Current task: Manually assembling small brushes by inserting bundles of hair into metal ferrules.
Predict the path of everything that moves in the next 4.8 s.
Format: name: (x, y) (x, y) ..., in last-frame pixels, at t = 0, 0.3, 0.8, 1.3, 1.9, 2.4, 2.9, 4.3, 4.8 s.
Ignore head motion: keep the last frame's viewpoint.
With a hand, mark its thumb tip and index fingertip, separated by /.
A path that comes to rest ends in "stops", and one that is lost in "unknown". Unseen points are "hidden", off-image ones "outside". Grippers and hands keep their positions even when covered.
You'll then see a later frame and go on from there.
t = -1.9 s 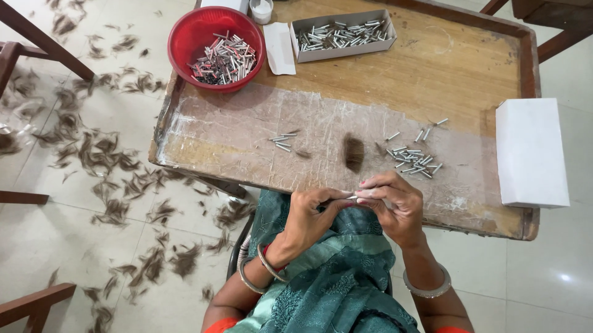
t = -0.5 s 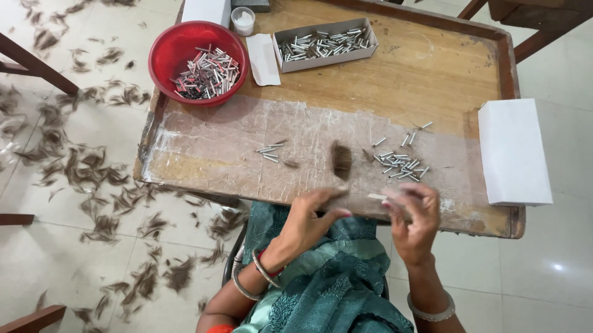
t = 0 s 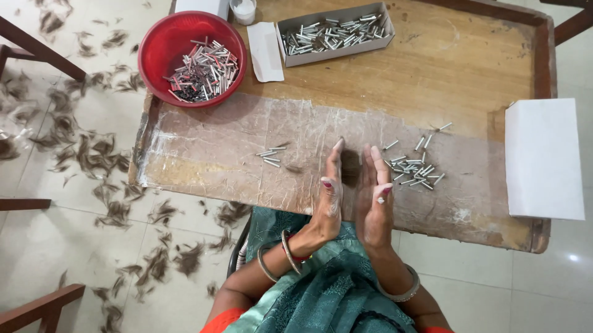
small tuft of brown hair: hidden hidden hidden (350, 171) (347, 167) (358, 193) (356, 211) (361, 216) (393, 206)
silver metal ferrule: (276, 148) (276, 148) (276, 148) (276, 148) (276, 148) (276, 148) (276, 148) (276, 148) (305, 167)
left hand: (323, 182)/(337, 142) (289, 177)/(305, 134) (285, 170)/(305, 134) (310, 165)/(315, 134) (342, 175)/(345, 161) (349, 206)/(356, 178) (345, 214)/(350, 208) (358, 206)/(363, 211) (272, 151)/(276, 148)
right hand: (389, 188)/(374, 148) (363, 193)/(368, 181) (350, 182)/(355, 173) (350, 178)/(355, 176) (350, 173)/(355, 166) (365, 198)/(364, 195) (359, 220)/(358, 215) (375, 214)/(368, 214) (398, 204)/(399, 203)

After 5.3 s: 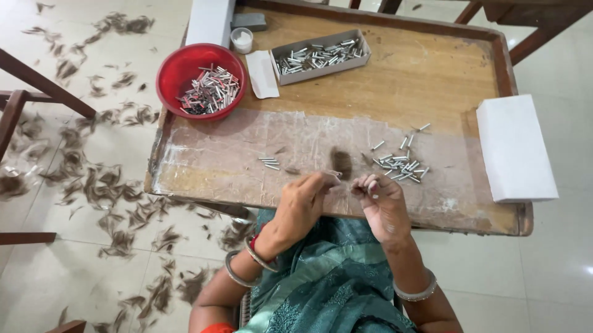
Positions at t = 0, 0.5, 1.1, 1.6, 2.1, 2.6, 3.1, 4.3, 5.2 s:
small tuft of brown hair: (356, 188) (359, 201) (353, 192) (351, 199) (361, 199) (358, 205) (352, 208) (334, 193) (330, 200)
silver metal ferrule: (335, 182) (355, 201) (346, 190) (347, 199) (351, 201) (348, 206) (347, 209) (330, 193) (329, 200)
left hand: (329, 183)/(331, 179) (350, 217)/(358, 203) (341, 190)/(342, 189) (346, 197)/(350, 199) (348, 203)/(353, 194) (344, 205)/(352, 200) (338, 207)/(346, 202) (325, 191)/(325, 192) (324, 197)/(321, 197)
right hand: (373, 187)/(370, 189) (365, 207)/(361, 196) (357, 197)/(363, 183) (349, 198)/(351, 197) (374, 201)/(373, 203) (368, 206)/(369, 204) (359, 207)/(359, 206) (337, 190)/(333, 187) (353, 205)/(336, 198)

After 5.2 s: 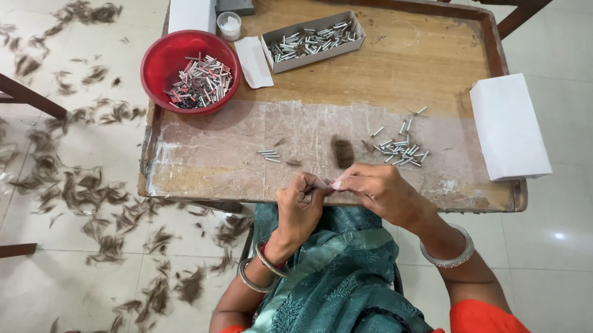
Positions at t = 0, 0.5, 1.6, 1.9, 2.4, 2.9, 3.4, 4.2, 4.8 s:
small tuft of brown hair: (330, 187) (338, 189) (340, 196) (346, 200) (351, 206) hidden hidden hidden hidden
silver metal ferrule: (329, 187) (336, 189) (343, 197) (350, 200) (355, 206) hidden hidden hidden hidden
left hand: (323, 185)/(320, 185) (333, 189)/(331, 183) (337, 194)/(341, 194) (340, 200)/(344, 201) (347, 203)/(353, 207) (316, 161)/(322, 141) (307, 151)/(313, 123) (326, 144)/(321, 124) (328, 156)/(328, 146)
right hand: (353, 191)/(337, 184) (364, 190)/(345, 184) (360, 195)/(345, 191) (363, 199)/(354, 190) (371, 205)/(364, 203) (386, 168)/(389, 147) (369, 156)/(366, 126) (340, 153)/(343, 149) (341, 157)/(341, 147)

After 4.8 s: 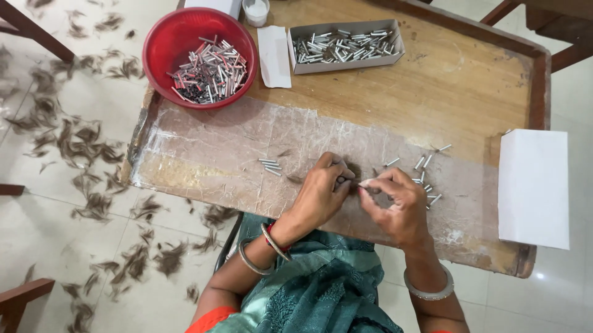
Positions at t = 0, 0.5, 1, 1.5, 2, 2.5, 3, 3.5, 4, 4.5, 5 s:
small tuft of brown hair: (357, 184) (371, 243) (362, 234) (358, 232) (373, 233) (396, 232) (412, 225) (392, 234) (388, 247) (385, 240) (373, 228)
silver metal ferrule: (268, 161) (268, 161) (268, 161) (268, 161) (268, 161) (294, 177) (326, 197) (366, 222) (373, 241) (373, 237) (365, 221)
left hand: (348, 185)/(351, 174) (361, 255)/(372, 238) (353, 230)/(357, 230) (353, 229)/(349, 230) (364, 223)/(368, 229) (300, 183)/(308, 177) (271, 163)/(270, 165) (362, 241)/(370, 231) (372, 251)/(392, 255) (380, 239)/(386, 244) (364, 227)/(367, 229)
right hand: (363, 191)/(366, 182) (374, 250)/(387, 253) (381, 231)/(375, 225) (384, 237)/(385, 234) (376, 234)/(382, 233) (406, 223)/(405, 224) (430, 221)/(428, 220) (402, 236)/(404, 232) (386, 246)/(383, 243) (382, 243)/(381, 240) (371, 240)/(380, 233)

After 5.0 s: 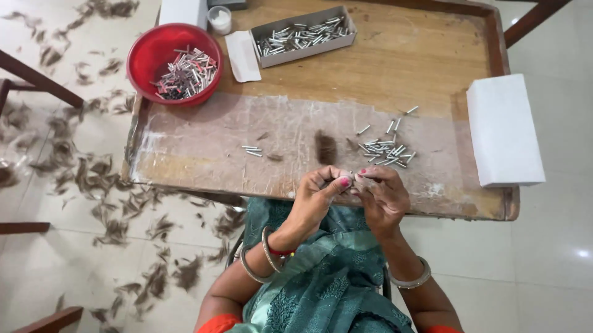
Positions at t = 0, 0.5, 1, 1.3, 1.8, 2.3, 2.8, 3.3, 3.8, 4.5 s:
small tuft of brown hair: (353, 179) (350, 184) (350, 189) (350, 190) (343, 191) (335, 187) (324, 182) (313, 180) (311, 181) (324, 184)
silver metal ferrule: (348, 179) (340, 186) (335, 192) (336, 192) (333, 192) (329, 189) (319, 184) (304, 183) (303, 184) (320, 187)
left hand: (346, 180)/(349, 182) (342, 185)/(348, 183) (335, 192)/(343, 186) (330, 193)/(343, 186) (330, 190)/(335, 186) (329, 184)/(327, 186) (317, 177)/(309, 177) (309, 181)/(298, 178) (309, 182)/(297, 178) (316, 184)/(317, 176)
right hand: (353, 188)/(358, 179) (354, 181)/(356, 185) (363, 189)/(365, 189) (361, 190)/(362, 189) (353, 190)/(354, 187) (340, 183)/(338, 181) (326, 183)/(323, 166) (328, 182)/(310, 178) (326, 179)/(310, 177) (329, 179)/(330, 144)

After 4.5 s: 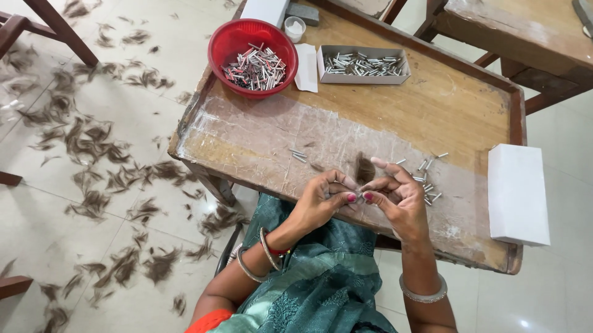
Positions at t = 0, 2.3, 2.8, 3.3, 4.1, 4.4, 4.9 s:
small tuft of brown hair: (359, 197) hidden hidden (381, 239) (384, 239) (382, 247) (386, 243)
silver metal ferrule: (358, 198) hidden hidden (383, 240) (386, 240) (386, 248) (393, 245)

